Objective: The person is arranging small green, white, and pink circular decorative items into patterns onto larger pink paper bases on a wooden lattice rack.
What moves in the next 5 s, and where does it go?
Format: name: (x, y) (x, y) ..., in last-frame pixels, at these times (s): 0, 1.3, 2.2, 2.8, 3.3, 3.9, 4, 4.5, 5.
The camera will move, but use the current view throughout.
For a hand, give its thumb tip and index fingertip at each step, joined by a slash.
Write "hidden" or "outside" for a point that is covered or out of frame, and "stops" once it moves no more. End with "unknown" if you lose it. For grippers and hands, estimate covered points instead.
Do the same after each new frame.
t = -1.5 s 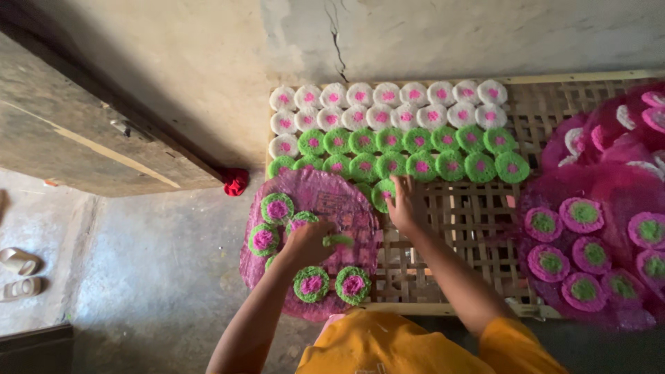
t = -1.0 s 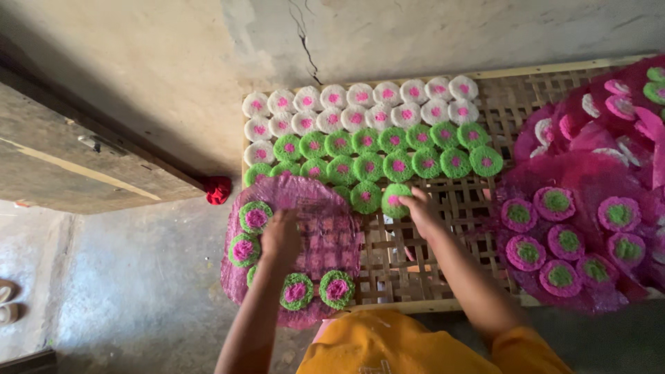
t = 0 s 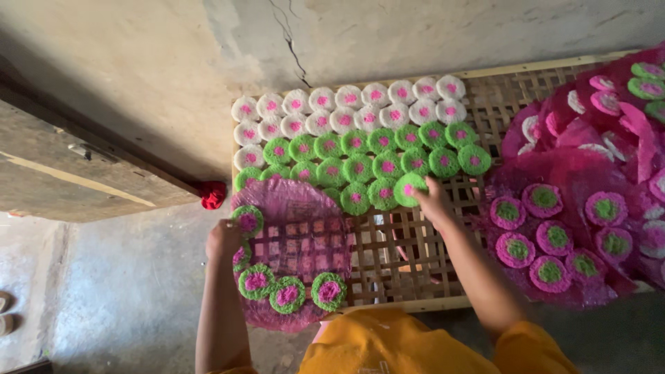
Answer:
green disc with pink center: (246, 220) (435, 186) (442, 187) (442, 187) (442, 187) hidden hidden hidden hidden
green disc with pink center: (240, 255) (231, 253) (468, 180) stops
green disc with pink center: (256, 280) (256, 280) (256, 280) (256, 280) (266, 264) (342, 180) (338, 181) (318, 170) (240, 235)
green disc with pink center: (287, 295) (287, 295) (287, 295) (287, 295) (295, 280) (356, 211) (358, 213) (261, 256) (208, 285)
green disc with pink center: (328, 291) (328, 291) (328, 291) (328, 291) (333, 282) (386, 230) stops
round purple-pink sheet: (287, 252) (287, 252) (287, 252) (287, 252) (290, 232) (377, 173) stops
left hand: (239, 218)/(226, 218) (226, 254)/(215, 247) (324, 287)/(321, 266) (230, 265)/(218, 255) (231, 254)/(229, 247) (350, 217)/(333, 205) (354, 218)/(339, 207) (264, 256)/(253, 256) (208, 285)/(197, 286)
right hand: (411, 189)/(426, 176) (436, 184)/(449, 175) (473, 178)/(470, 175) (357, 233)/(360, 220) (349, 226)/(356, 217) (368, 193)/(366, 186) (345, 194)/(344, 185) (316, 170)/(317, 167) (240, 234)/(237, 220)

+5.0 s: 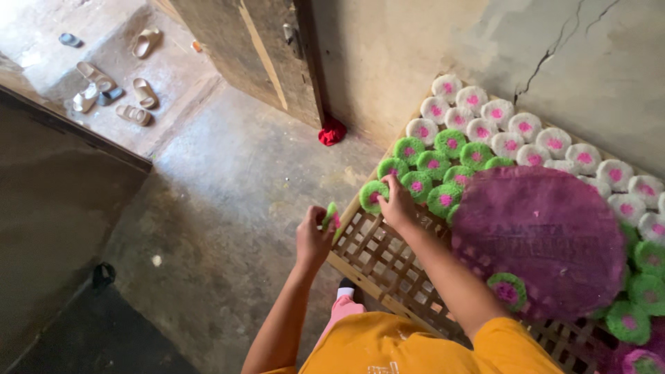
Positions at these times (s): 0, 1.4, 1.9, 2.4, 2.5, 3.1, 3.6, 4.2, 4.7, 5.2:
green disc with pink center: (331, 217) (365, 211) stops
green disc with pink center: (506, 292) (503, 293) (427, 252) (352, 238) (350, 240) (345, 232) stops
round purple-pink sheet: (538, 242) (538, 242) (538, 242) (538, 242) (538, 242) (553, 244) (587, 261) outside outside hidden
left hand: (333, 218)/(325, 211) (494, 294)/(493, 271) (418, 245)/(428, 248) (341, 242)/(338, 227) (342, 242)/(339, 228) (349, 241)/(346, 228) (502, 269)/(503, 254) (637, 339)/(645, 325) outside/(649, 368) outside
right hand: (375, 194)/(380, 182) (520, 299)/(531, 285) (433, 270)/(441, 258) (360, 241)/(364, 229) (360, 242)/(364, 229) (567, 232)/(594, 231) outside outside outside outside

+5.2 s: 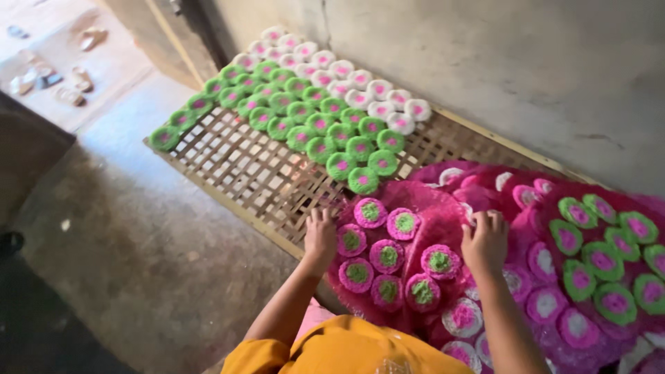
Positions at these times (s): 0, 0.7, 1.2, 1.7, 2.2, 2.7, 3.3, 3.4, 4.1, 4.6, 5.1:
round magenta sheet: (400, 249) (409, 250) (350, 186) (341, 176) stops
pink disc with green center: (370, 212) (374, 207) (322, 139) (312, 135) (329, 107) (220, 91) stops
pink disc with green center: (403, 222) (406, 221) (357, 158) (352, 156) (352, 156) (352, 156) (352, 156) (352, 156) (345, 142) (363, 158) (232, 107)
pink disc with green center: (350, 240) (358, 236) (296, 159) (295, 159) (239, 134) (171, 93) (205, 95) (198, 99) stops
pink disc with green center: (387, 256) (388, 255) (332, 185) (328, 181) (328, 181) (328, 181) (328, 181) (328, 181) (328, 181) (332, 184) (173, 101)
pink disc with green center: (355, 274) (355, 275) (298, 195) (294, 190) stops
pink disc with green center: (388, 291) (384, 290) (323, 214) (322, 208) stops
pink disc with green center: (439, 262) (445, 269) (386, 200) stops
pink disc with green center: (422, 292) (426, 299) (361, 223) (355, 215) stops
left hand: (329, 226)/(327, 212) (347, 222)/(350, 210) (283, 147)/(285, 138) (294, 160)/(297, 145) (235, 140)/(237, 124) (173, 97)/(169, 86) (174, 78)/(168, 64) (164, 79)/(160, 69) (272, 141)/(279, 134) (322, 177)/(327, 165) (165, 98)/(165, 87)
right hand: (461, 225)/(472, 217) (478, 244)/(480, 240) (414, 179)/(421, 176) (310, 141)/(310, 135) (328, 100)/(331, 99) (220, 88)/(226, 81) (205, 88)/(206, 91) (198, 93)/(202, 92) (314, 113)/(320, 106) (353, 146)/(360, 145) (228, 99)/(230, 91)

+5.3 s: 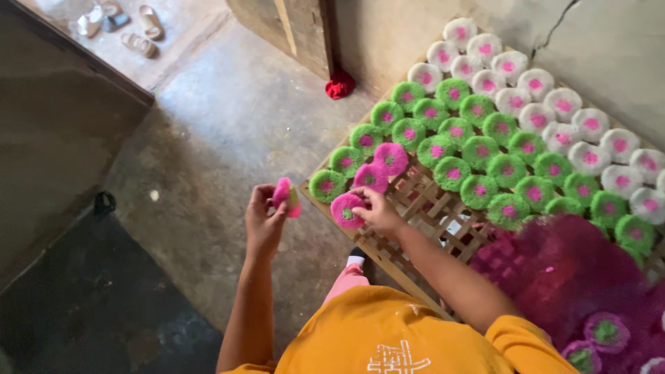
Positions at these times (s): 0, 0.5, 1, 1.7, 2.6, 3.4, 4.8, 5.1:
pink disc with green center: (285, 196) (377, 179) (420, 178) (411, 176) stops
pink disc with green center: (495, 317) (495, 317) hidden hidden (397, 191) (394, 207) (387, 200) (387, 200)
pink disc with green center: (533, 347) (533, 347) (533, 347) (533, 347) (533, 347) (533, 347) (506, 328) (507, 337)
pink disc with green center: (606, 332) (606, 332) (606, 332) (605, 339) (443, 199) (451, 218) (376, 227) (376, 227)
pink disc with green center: (581, 358) (581, 358) (581, 358) (581, 358) (581, 358) (581, 358) (597, 372) outside
left hand: (291, 200)/(284, 190) (376, 176)/(376, 164) (387, 180)/(388, 164) (542, 348)/(552, 331) (404, 207)/(403, 199) (400, 195)/(399, 186) (509, 330)/(525, 312) (513, 332)/(517, 322)
right hand: (355, 208)/(351, 193) (401, 171)/(387, 170) (425, 177)/(433, 166) (607, 344)/(631, 349) (458, 202)/(461, 188) (460, 218)/(461, 210) (582, 368)/(608, 371) outside

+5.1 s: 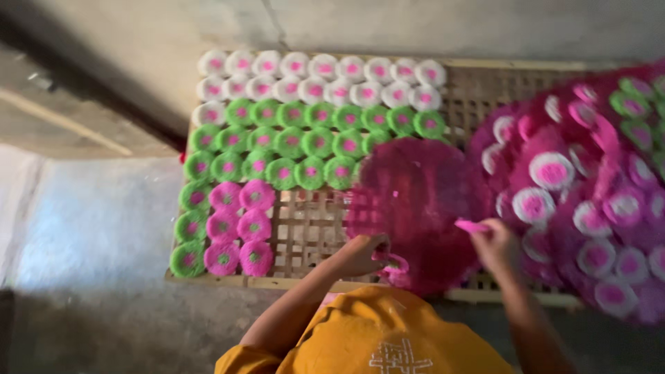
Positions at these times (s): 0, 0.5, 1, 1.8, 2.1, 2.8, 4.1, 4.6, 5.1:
round magenta sheet: (418, 215) (418, 215) (418, 215) (418, 215) (405, 214) outside hidden hidden hidden
pink disc with green center: (391, 261) (253, 213) (249, 202) (263, 222) stops
pink disc with green center: (471, 225) (305, 194) (276, 199) (281, 198) (265, 193) stops
round crimson sheet: outside outside outside outside outside outside outside (634, 166) (514, 193)
green disc with pink center: hidden hidden hidden hidden hidden hidden outside (619, 146) (500, 173)
green disc with pink center: hidden hidden hidden hidden hidden hidden hidden (626, 187) (500, 213)
green disc with pink center: hidden hidden hidden hidden hidden hidden (632, 93) (580, 119) (472, 145)
green disc with pink center: hidden hidden hidden hidden hidden hidden hidden (611, 184) (494, 208)
left hand: (383, 257)/(382, 246) (239, 212)/(230, 207) (234, 204)/(227, 198) (249, 213)/(245, 204) (314, 215)/(310, 196) (439, 186)/(437, 175) (627, 148)/(621, 152) (604, 152)/(598, 145) (466, 171)/(460, 159)
right hand: (477, 228)/(481, 225) (301, 190)/(299, 179) (257, 190)/(260, 192) (284, 207)/(275, 193) (421, 149)/(435, 129) outside outside outside (622, 184)/(615, 185)

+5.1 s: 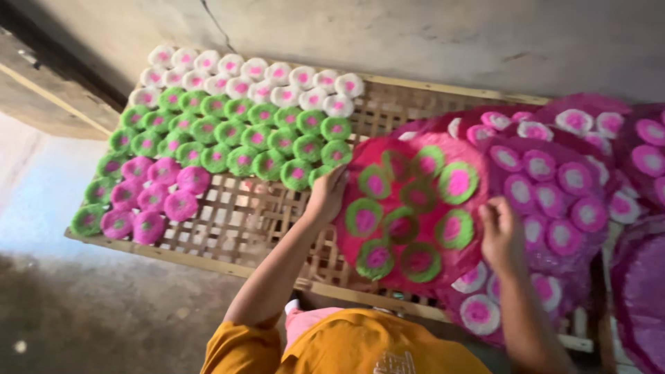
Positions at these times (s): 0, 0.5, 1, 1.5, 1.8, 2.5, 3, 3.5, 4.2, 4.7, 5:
round crimson sheet: (412, 210) (377, 226) stops
green disc with pink center: (374, 183) (332, 195) (334, 176) (195, 203) (141, 227) (144, 222) stops
green disc with pink center: (364, 218) (321, 231) (293, 229) (113, 210) (69, 195) (185, 176) (172, 173) stops
green disc with pink center: (395, 164) (371, 184) (371, 184) (371, 184) (371, 184) (371, 184) (371, 184) (357, 182) (193, 205) (179, 204) (179, 204)
green disc with pink center: (400, 224) (363, 246) (363, 246) (363, 246) (363, 246) (363, 246) (363, 246) (363, 246) (363, 246) (360, 243) (385, 245)
left hand: (349, 178)/(350, 167) (316, 233)/(318, 214) (296, 240)/(297, 224) (120, 223)/(110, 207) (82, 203)/(71, 190) (140, 189)/(135, 173) (151, 189)/(150, 179) (155, 184)/(154, 173) (140, 185)/(141, 174) (163, 184)/(166, 176) (161, 181)/(164, 173)
right hand: (483, 209)/(483, 211) (336, 213)/(334, 202) (342, 171)/(338, 172) (195, 202)/(195, 196) (146, 228)/(145, 214) (195, 175)/(203, 173) (198, 176)/(207, 154) (342, 185)/(346, 183) (188, 202)/(197, 191) (311, 234)/(323, 231) (346, 236)/(352, 235)

